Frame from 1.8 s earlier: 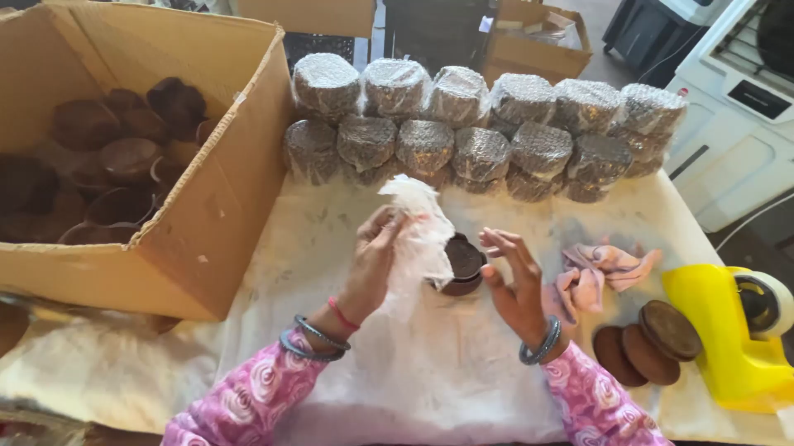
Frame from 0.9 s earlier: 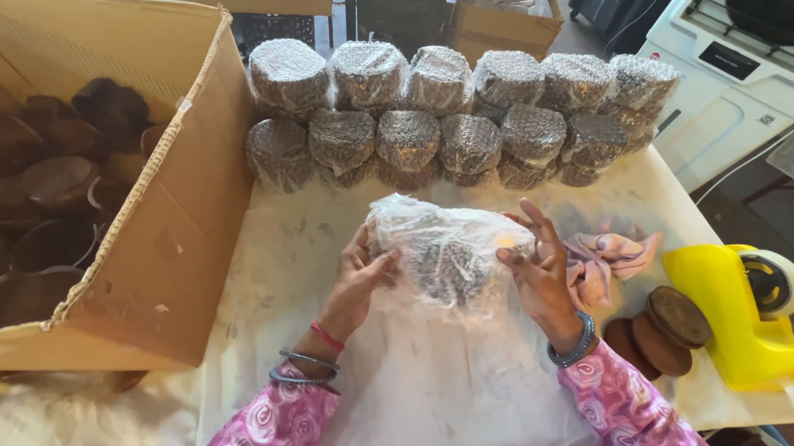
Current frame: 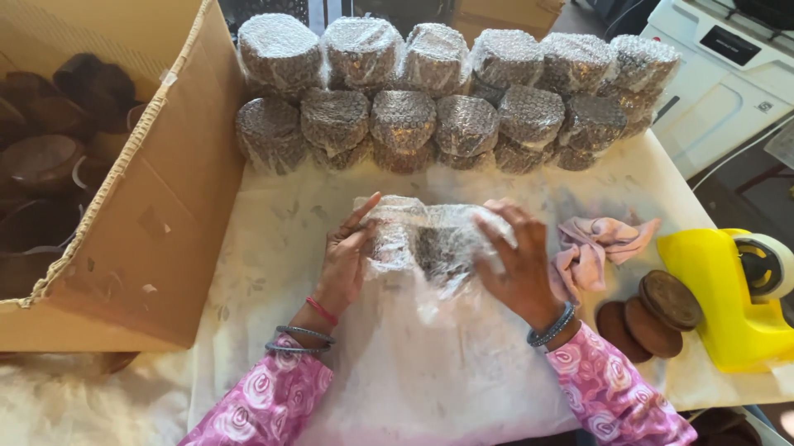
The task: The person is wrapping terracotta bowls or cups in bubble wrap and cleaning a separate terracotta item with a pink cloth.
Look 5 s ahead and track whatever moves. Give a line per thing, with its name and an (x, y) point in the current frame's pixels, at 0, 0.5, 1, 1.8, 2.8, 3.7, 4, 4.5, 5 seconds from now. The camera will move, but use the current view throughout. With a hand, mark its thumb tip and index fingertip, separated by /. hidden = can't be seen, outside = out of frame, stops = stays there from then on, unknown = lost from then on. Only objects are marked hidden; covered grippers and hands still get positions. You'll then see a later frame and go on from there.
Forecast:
bubble wrap sheet: (434, 248) (425, 231) (494, 270) (433, 263) (506, 263) (424, 261) (430, 261) (444, 263) (439, 262)
left hand: (372, 227)/(375, 197) (344, 210)/(364, 191) (396, 262)/(383, 257) (380, 228)/(375, 235) (388, 251)/(392, 199) (386, 264)/(390, 239) (364, 253)/(345, 195) (446, 294)/(434, 217) (445, 301)/(418, 203)
right hand: (472, 260)/(473, 222) (453, 274)/(444, 254) (612, 220)/(579, 213) (464, 256)/(466, 222) (516, 237)/(503, 230) (455, 263)/(459, 225) (458, 271)/(459, 221) (472, 281)/(469, 229) (429, 276)/(428, 212)

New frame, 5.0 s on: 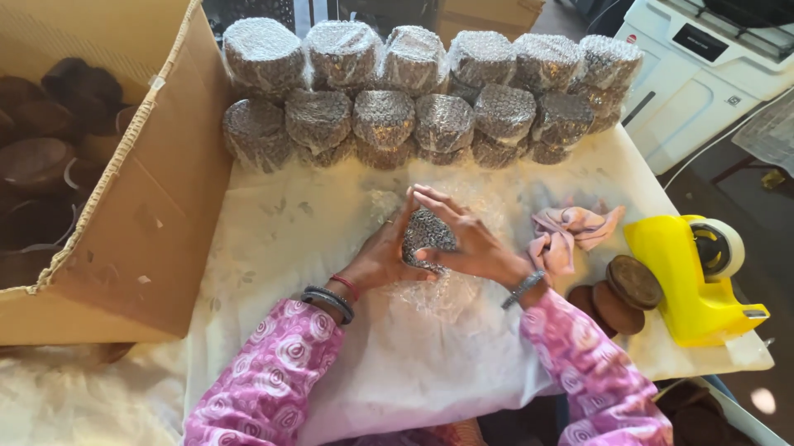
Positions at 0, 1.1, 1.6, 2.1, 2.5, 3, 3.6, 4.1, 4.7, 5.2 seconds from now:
bubble wrap sheet: (428, 243) (435, 231) (436, 227) (427, 232) (423, 226) (422, 221) (411, 218) (408, 216) (413, 218) (408, 210)
round dark brown terracotta bowl: (427, 239) (436, 231) (436, 227) (423, 230) (415, 230) stops
left hand: (435, 281)/(407, 188) (426, 276)/(414, 199) (433, 250)/(408, 197) (416, 233)/(382, 228) (394, 206)/(375, 205) (377, 191)/(389, 191) (375, 192)/(355, 170) (369, 191)/(352, 184) (403, 243)/(396, 183) (407, 243)/(415, 220)
right hand: (418, 256)/(417, 195) (443, 280)/(457, 195) (461, 255)/(445, 219) (443, 245)/(442, 223) (451, 238)/(455, 210) (441, 248)/(432, 221) (426, 240)/(429, 225) (425, 231)/(432, 224) (425, 228)/(428, 214) (426, 247)/(423, 220)

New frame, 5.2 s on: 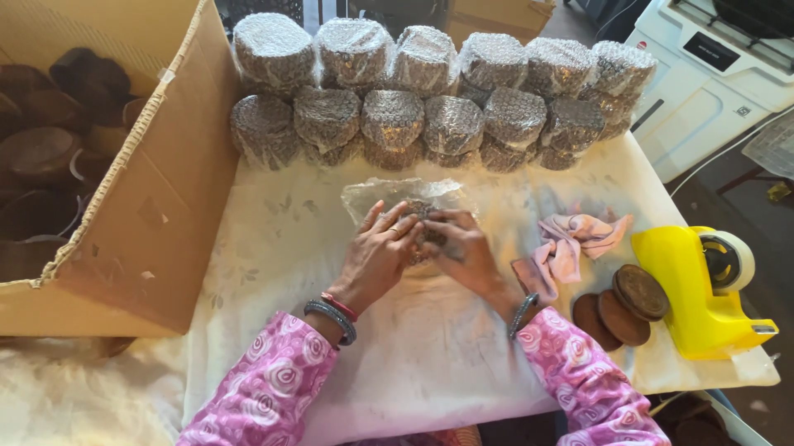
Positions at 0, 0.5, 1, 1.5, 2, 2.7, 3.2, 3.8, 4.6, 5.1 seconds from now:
bubble wrap sheet: (413, 213) (415, 220) (400, 214) (402, 209) (403, 220) (396, 233) (407, 234) (407, 217) (419, 233) (407, 220)
left hand: (412, 246)/(420, 223) (418, 248)/(419, 223) (420, 254)/(426, 215) (423, 253)/(427, 223) (424, 252)/(426, 228) (363, 195)/(354, 180) (376, 243)/(376, 218) (416, 255)/(418, 254) (419, 188)/(409, 163) (424, 259)/(429, 230)
right hand: (430, 250)/(428, 223) (469, 213)/(468, 200) (448, 230)/(435, 210) (449, 197)/(440, 169) (425, 211)/(416, 199) (427, 249)/(421, 225) (425, 248)/(425, 227) (422, 245)/(431, 228) (422, 234)/(446, 221) (442, 235)/(453, 195)

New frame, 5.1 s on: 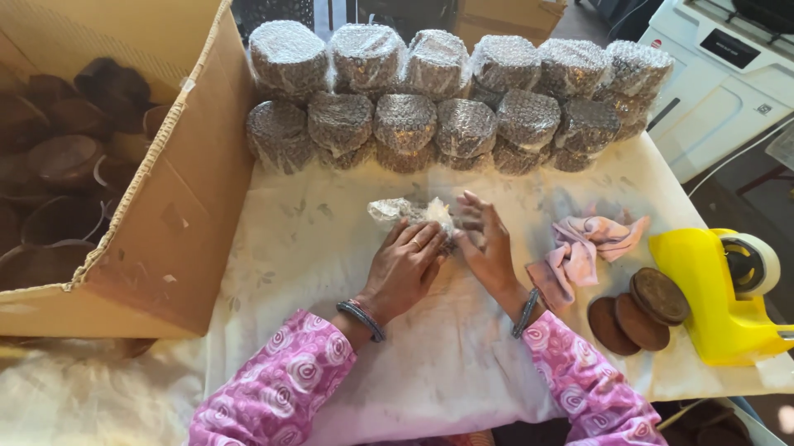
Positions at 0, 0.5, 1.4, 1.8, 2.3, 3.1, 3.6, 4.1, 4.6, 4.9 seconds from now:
bubble wrap sheet: (419, 219) (411, 230) (435, 221) (442, 229) (428, 231) (435, 228) (434, 235) stops
left hand: (436, 258)/(441, 229) (386, 206)/(378, 186) (434, 224)/(431, 203) (451, 246)/(435, 205) (414, 226)/(396, 195) (434, 244)/(432, 212) (421, 246)/(433, 218) (417, 248)/(436, 222) (421, 250)/(428, 232) (431, 255)/(429, 242)
right hand: (454, 233)/(466, 194) (437, 237)/(432, 215) (449, 236)/(441, 212) (453, 225)/(446, 199) (444, 228)/(442, 211) (446, 232)/(444, 211) (440, 241)/(459, 213) (439, 242)/(445, 221) (446, 244)/(441, 224) (443, 245)/(437, 222)

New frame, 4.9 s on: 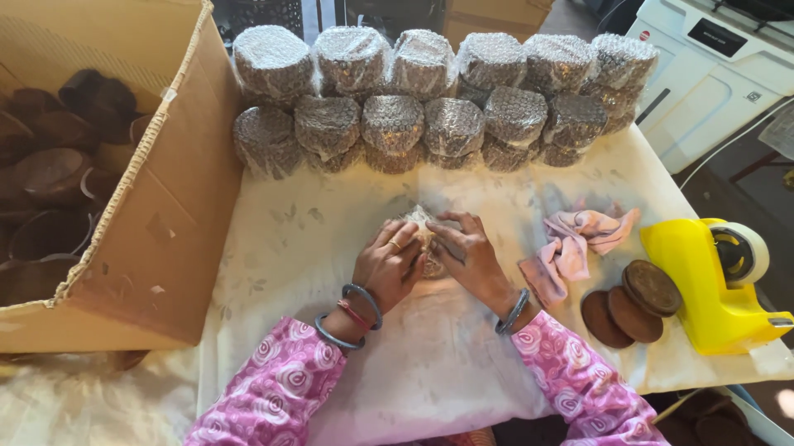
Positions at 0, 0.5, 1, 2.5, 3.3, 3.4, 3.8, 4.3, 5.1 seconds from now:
strip of clear tape: hidden hidden hidden (766, 297) (715, 329) (654, 307) (431, 226) (425, 233) (450, 232)
left hand: (422, 257)/(420, 243) (423, 256)/(423, 241) (425, 262)/(420, 249) (430, 272)/(420, 248) stops
right hand: (434, 247)/(427, 223) (445, 245)/(440, 229) (691, 344)/(689, 333) (783, 299)/(782, 299) (722, 329)/(717, 333) (628, 304)/(623, 299) (431, 226)/(443, 230) (427, 232)/(438, 231) (456, 240)/(465, 227)

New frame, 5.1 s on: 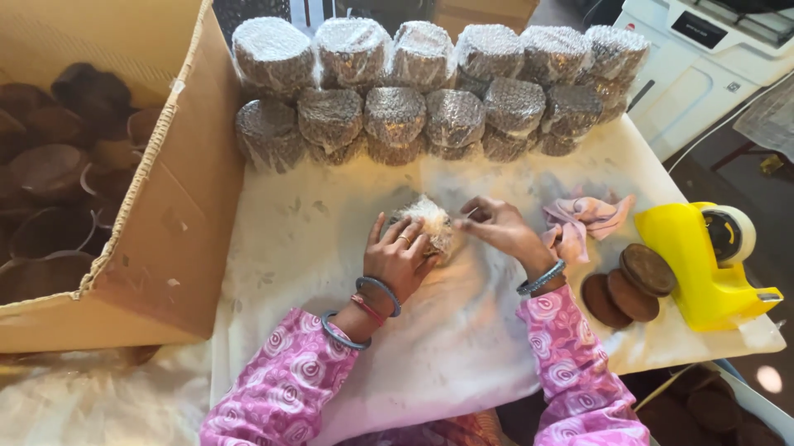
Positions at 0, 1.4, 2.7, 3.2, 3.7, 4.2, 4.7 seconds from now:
bubble wrap sheet: (426, 225) (473, 205) (604, 139) (606, 138) (615, 142) (610, 138) (605, 138)
round dark brown terracotta bowl: (424, 233) (479, 207) (604, 139) (606, 138) (615, 142) (610, 138) (605, 138)
left hand: (436, 258)/(426, 238) (420, 237)/(414, 212) (426, 257)/(427, 252) stops
right hand: (456, 231)/(465, 218) (472, 227)/(488, 185) (621, 137)/(616, 154) (626, 141)/(626, 141) (620, 143)/(615, 150) (630, 138)/(628, 144) (625, 134)/(624, 143)

